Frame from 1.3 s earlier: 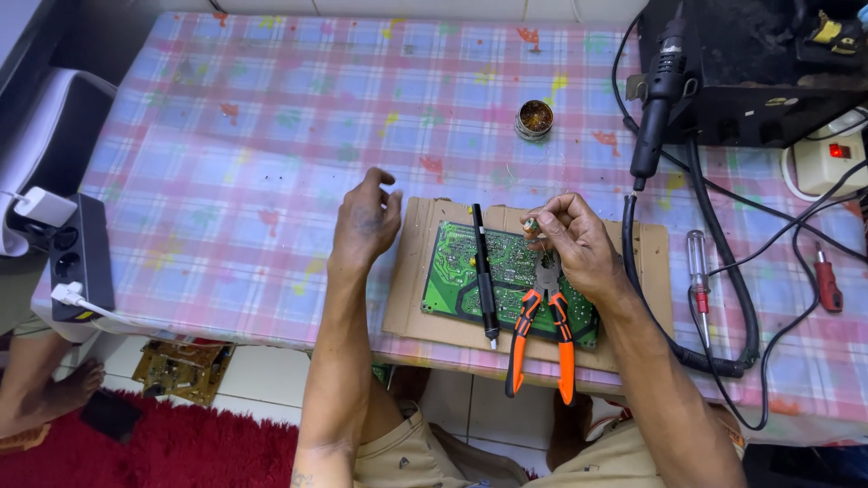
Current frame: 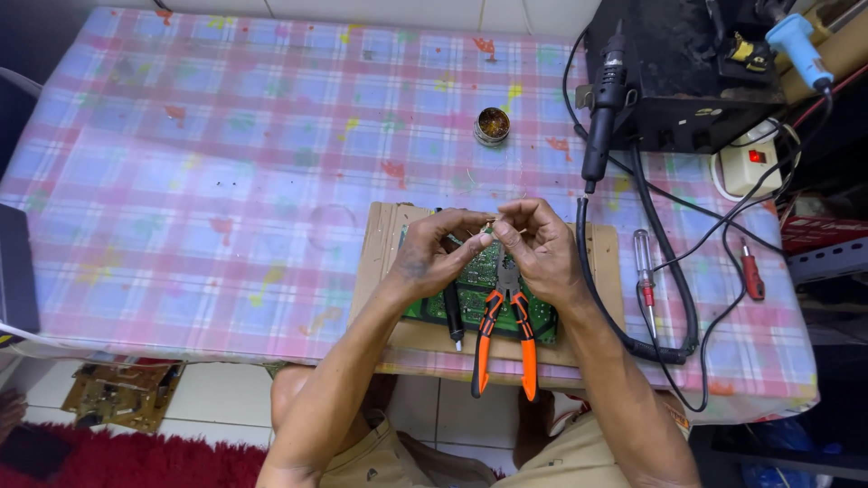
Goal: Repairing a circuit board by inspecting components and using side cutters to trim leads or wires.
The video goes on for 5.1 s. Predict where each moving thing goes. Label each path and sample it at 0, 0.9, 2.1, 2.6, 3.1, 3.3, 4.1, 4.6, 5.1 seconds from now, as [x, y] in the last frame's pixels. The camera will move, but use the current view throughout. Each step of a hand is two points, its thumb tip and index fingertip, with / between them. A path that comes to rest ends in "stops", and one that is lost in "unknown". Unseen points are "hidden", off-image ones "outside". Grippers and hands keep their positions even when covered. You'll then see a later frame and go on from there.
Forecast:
small ring-shaped wire-wound inductor: [490, 228] [484, 223] [493, 232] [489, 226] [482, 227] [480, 224] [481, 225] [488, 230] [468, 213]
left hand: [490, 239]/[490, 217] [485, 229]/[485, 205] [496, 241]/[492, 217] [490, 237]/[488, 213] [487, 239]/[482, 214] [485, 236]/[479, 213] [484, 234]/[480, 212] [493, 238]/[488, 217] [471, 223]/[468, 204]
right hand: [497, 224]/[498, 210] [497, 227]/[496, 223] [491, 240]/[498, 205] [517, 230]/[505, 237] [504, 226]/[505, 211] [512, 233]/[500, 222] [493, 236]/[489, 235] [500, 236]/[490, 212] [603, 236]/[604, 252]

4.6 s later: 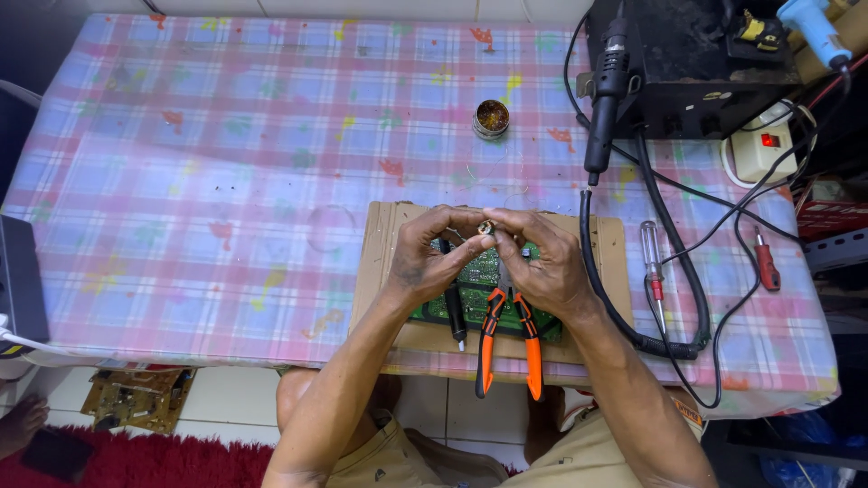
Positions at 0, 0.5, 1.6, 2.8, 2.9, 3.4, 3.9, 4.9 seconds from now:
small ring-shaped wire-wound inductor: [486, 228] [466, 211] [493, 229] [483, 229] [485, 227] [485, 228] [489, 226] [479, 224]
left hand: [491, 236]/[486, 215] [469, 222]/[465, 201] [498, 240]/[494, 214] [485, 239]/[486, 217] [483, 238]/[487, 215] [480, 235]/[485, 214] [489, 238]/[489, 212] [478, 235]/[479, 212]
right hand: [498, 234]/[487, 210] [605, 231]/[607, 246] [497, 236]/[503, 207] [495, 236]/[487, 223] [495, 234]/[488, 227] [494, 237]/[488, 230] [504, 234]/[501, 203] [501, 243]/[508, 221]

